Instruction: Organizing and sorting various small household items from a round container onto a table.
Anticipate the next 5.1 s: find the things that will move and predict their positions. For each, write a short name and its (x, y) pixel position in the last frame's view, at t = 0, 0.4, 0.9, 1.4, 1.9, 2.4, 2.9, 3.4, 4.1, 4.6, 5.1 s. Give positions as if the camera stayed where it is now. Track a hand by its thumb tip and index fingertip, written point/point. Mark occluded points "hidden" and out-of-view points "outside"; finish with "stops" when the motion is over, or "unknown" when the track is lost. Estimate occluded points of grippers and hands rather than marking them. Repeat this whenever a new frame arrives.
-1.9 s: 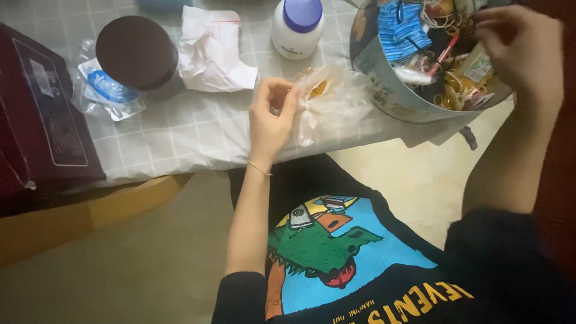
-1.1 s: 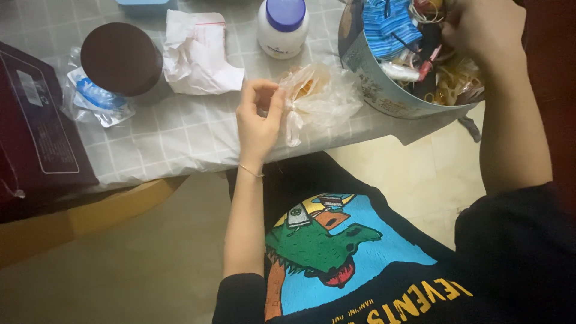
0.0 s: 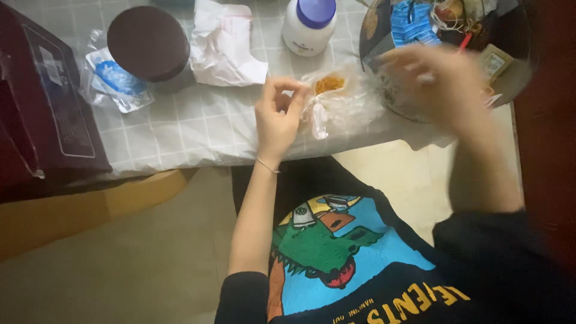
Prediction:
clear plastic bag of rubber bands: (338, 99) (341, 99) (337, 98) (320, 103) (341, 100) (343, 100) (342, 101) (343, 100) (313, 103) (335, 96) (340, 96)
right hand: (399, 69)/(390, 56) (473, 85)/(476, 71) (501, 44)/(501, 39) (321, 91)/(321, 84) (505, 61)/(505, 47) (483, 83)/(481, 70) (501, 55)/(499, 49) (509, 70)/(511, 62) (315, 87)/(318, 83) (463, 40)/(453, 31) (449, 86)/(463, 77)

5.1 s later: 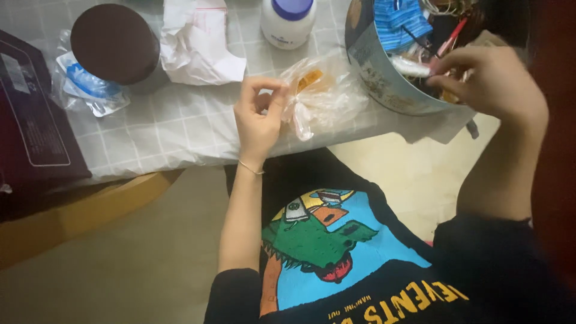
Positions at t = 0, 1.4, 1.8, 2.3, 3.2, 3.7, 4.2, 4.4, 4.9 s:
clear plastic bag of rubber bands: (321, 94) (302, 99) (317, 96) (322, 95) stops
right hand: (436, 78)/(450, 67) (316, 84)/(307, 77) (437, 32)/(430, 23) unknown

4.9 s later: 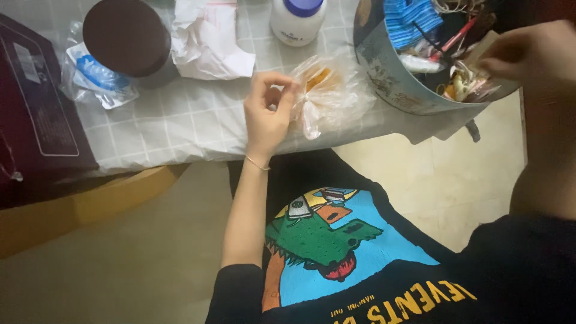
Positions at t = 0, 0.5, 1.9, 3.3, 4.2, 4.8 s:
clear plastic bag of rubber bands: (330, 93) (326, 94) (329, 96) (308, 98) (326, 95) (328, 95)
right hand: (482, 71)/(482, 65) (341, 68)/(347, 62) (454, 79)/(455, 60) (316, 79)/(310, 70) (444, 108)/(461, 80) (468, 80)/(465, 68)

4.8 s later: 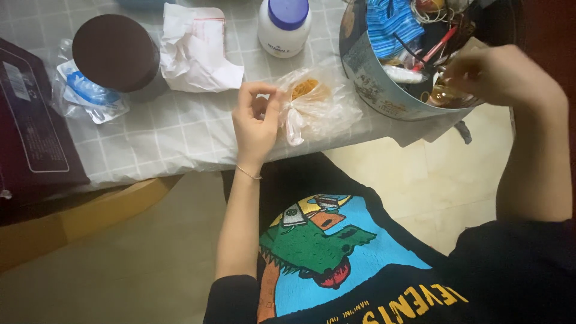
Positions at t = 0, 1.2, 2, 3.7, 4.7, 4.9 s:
clear plastic bag of rubber bands: (317, 104) (316, 103) (288, 112) (318, 105) stops
yellow rubber band: (439, 92) hidden (282, 89) hidden hidden hidden
right hand: (456, 84)/(452, 72) (431, 95)/(434, 91) (295, 89)/(294, 85) (491, 16)/(490, 8) (461, 20)/(469, 12) (476, 17)/(482, 20)

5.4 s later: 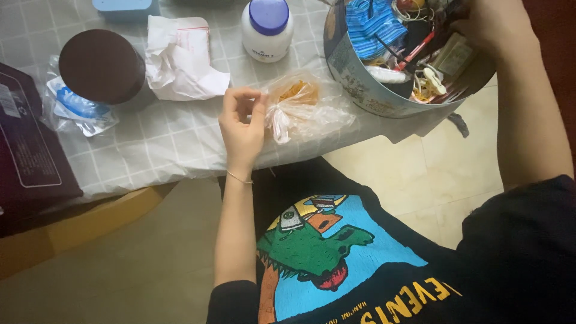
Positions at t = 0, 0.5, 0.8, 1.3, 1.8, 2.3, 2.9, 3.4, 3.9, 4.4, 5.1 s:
clear plastic bag of rubber bands: (306, 106) (303, 107) (299, 106) (282, 116) (302, 116) (302, 116) (302, 116) (302, 116) (306, 116) (309, 122) (268, 133)
yellow rubber band: hidden hidden (321, 64) (276, 95) hidden hidden hidden hidden hidden hidden hidden
left hand: (264, 98)/(256, 96) (264, 95)/(256, 93) (263, 94)/(257, 91) (260, 93)/(254, 91) (244, 97)/(240, 88) (415, 97)/(418, 91) (395, 75)/(383, 73) (386, 64)/(383, 64) (263, 107)/(262, 105) (273, 124)/(273, 125) (245, 109)/(243, 108)
right hand: (462, 25)/(464, 13) (458, 2)/outside (335, 62)/(337, 56) (289, 93)/(283, 86) (444, 39)/(442, 36) (426, 82)/(430, 76) (461, 66)/(469, 69) (458, 67)/(465, 71) (459, 71)/(465, 74) (461, 72)/(467, 74) (274, 121)/(269, 112)

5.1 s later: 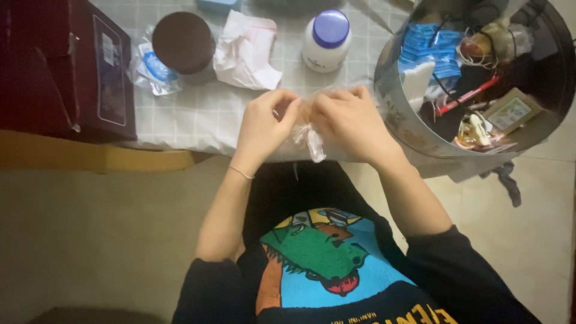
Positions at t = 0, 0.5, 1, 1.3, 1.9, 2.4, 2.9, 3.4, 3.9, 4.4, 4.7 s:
clear plastic bag of rubber bands: (313, 128) (338, 101) stops
small flat cardboard box: (509, 112) (508, 110) (506, 107) (505, 106) hidden hidden (512, 103) (509, 101) (517, 99) (528, 97) (528, 97)
left hand: (299, 102)/(297, 102) (287, 98)/(284, 87) (282, 94)/(270, 82) (284, 93)/(275, 82) (286, 94)/(281, 90) stops
right hand: (321, 120)/(319, 111) (485, 105)/(485, 96) (496, 130)/(489, 121) (514, 121)/(516, 109) (474, 130)/(484, 127) (472, 131)/(473, 127) (515, 127)/(512, 119) (506, 132)/(510, 124) (492, 114)/(489, 110) (477, 130)/(474, 129) (468, 131)/(475, 128)

